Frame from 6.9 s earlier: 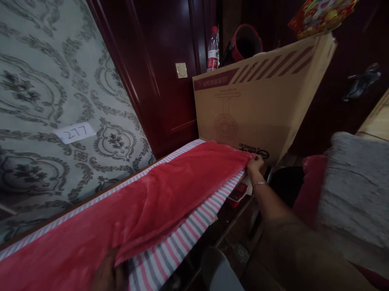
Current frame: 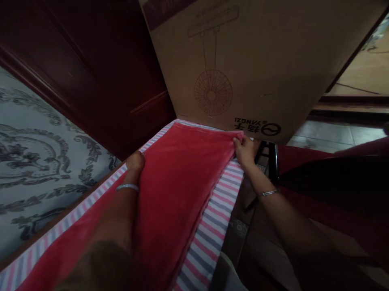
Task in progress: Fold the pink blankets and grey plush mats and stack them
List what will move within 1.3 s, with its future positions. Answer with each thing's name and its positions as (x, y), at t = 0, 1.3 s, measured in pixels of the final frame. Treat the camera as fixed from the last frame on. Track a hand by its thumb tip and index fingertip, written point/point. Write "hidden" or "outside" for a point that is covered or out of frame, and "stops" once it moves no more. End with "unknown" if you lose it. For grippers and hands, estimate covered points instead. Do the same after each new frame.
pink fleece blanket: (149, 230) (174, 193)
left hand: (142, 153)/(142, 156) (168, 122)/(168, 122)

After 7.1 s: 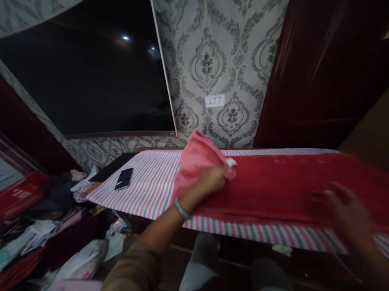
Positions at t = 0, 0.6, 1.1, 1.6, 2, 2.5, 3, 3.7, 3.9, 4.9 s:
pink fleece blanket: (258, 186) (272, 183) (270, 182) (229, 186) (216, 181) (218, 178) (219, 175) (210, 177) (210, 185) (229, 184)
left hand: (218, 175)/(223, 175) (226, 208)/(232, 200) (222, 189)/(221, 189) (136, 164)/(135, 173) (119, 173)/(121, 177) (119, 181)/(120, 183) (125, 185)/(124, 185) (126, 189)/(127, 192) (126, 189)/(126, 191) (120, 191)/(117, 194)
right hand: (322, 186)/(319, 182) (241, 172)/(241, 171) (227, 160)/(228, 152) (166, 132)/(167, 123) (149, 143)/(153, 134) (142, 154)/(146, 144) (145, 158)/(148, 149) (162, 158)/(162, 152) (179, 156)/(179, 150) (212, 157)/(211, 154)

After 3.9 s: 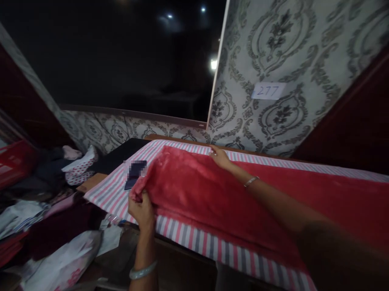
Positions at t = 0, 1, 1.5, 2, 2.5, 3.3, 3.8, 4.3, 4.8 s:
pink fleece blanket: (267, 206) (282, 204) (283, 207) (288, 212) (373, 226) (359, 221) (348, 219) (368, 228) (358, 224)
left hand: (143, 191)/(142, 193) (136, 194)/(131, 198) (139, 192)/(130, 193) unknown
right hand: (210, 153)/(208, 146) (249, 161)/(245, 157) (244, 168)/(245, 157) (273, 184)/(262, 176) (319, 195)/(303, 189) (285, 176)/(280, 165) (280, 179)/(275, 165) (301, 202)/(288, 182) (297, 205)/(286, 185)

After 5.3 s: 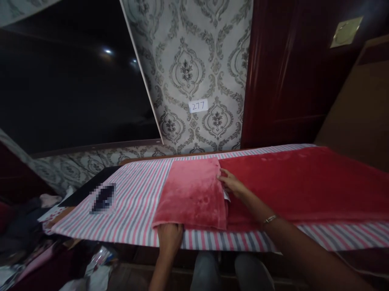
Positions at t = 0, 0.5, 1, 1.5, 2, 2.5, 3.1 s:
pink fleece blanket: (258, 188) (252, 187) (247, 189) (237, 188) (235, 183) (239, 187) (249, 189)
left hand: (177, 218)/(180, 215) (176, 222)/(180, 215) (176, 225)/(181, 216) (180, 230)/(183, 220) unknown
right hand: (216, 177)/(217, 170) (213, 169)/(215, 159) (209, 163)/(213, 155) (182, 163)/(180, 163) (176, 163)/(179, 164) (174, 165)/(173, 162) (203, 165)/(206, 159)

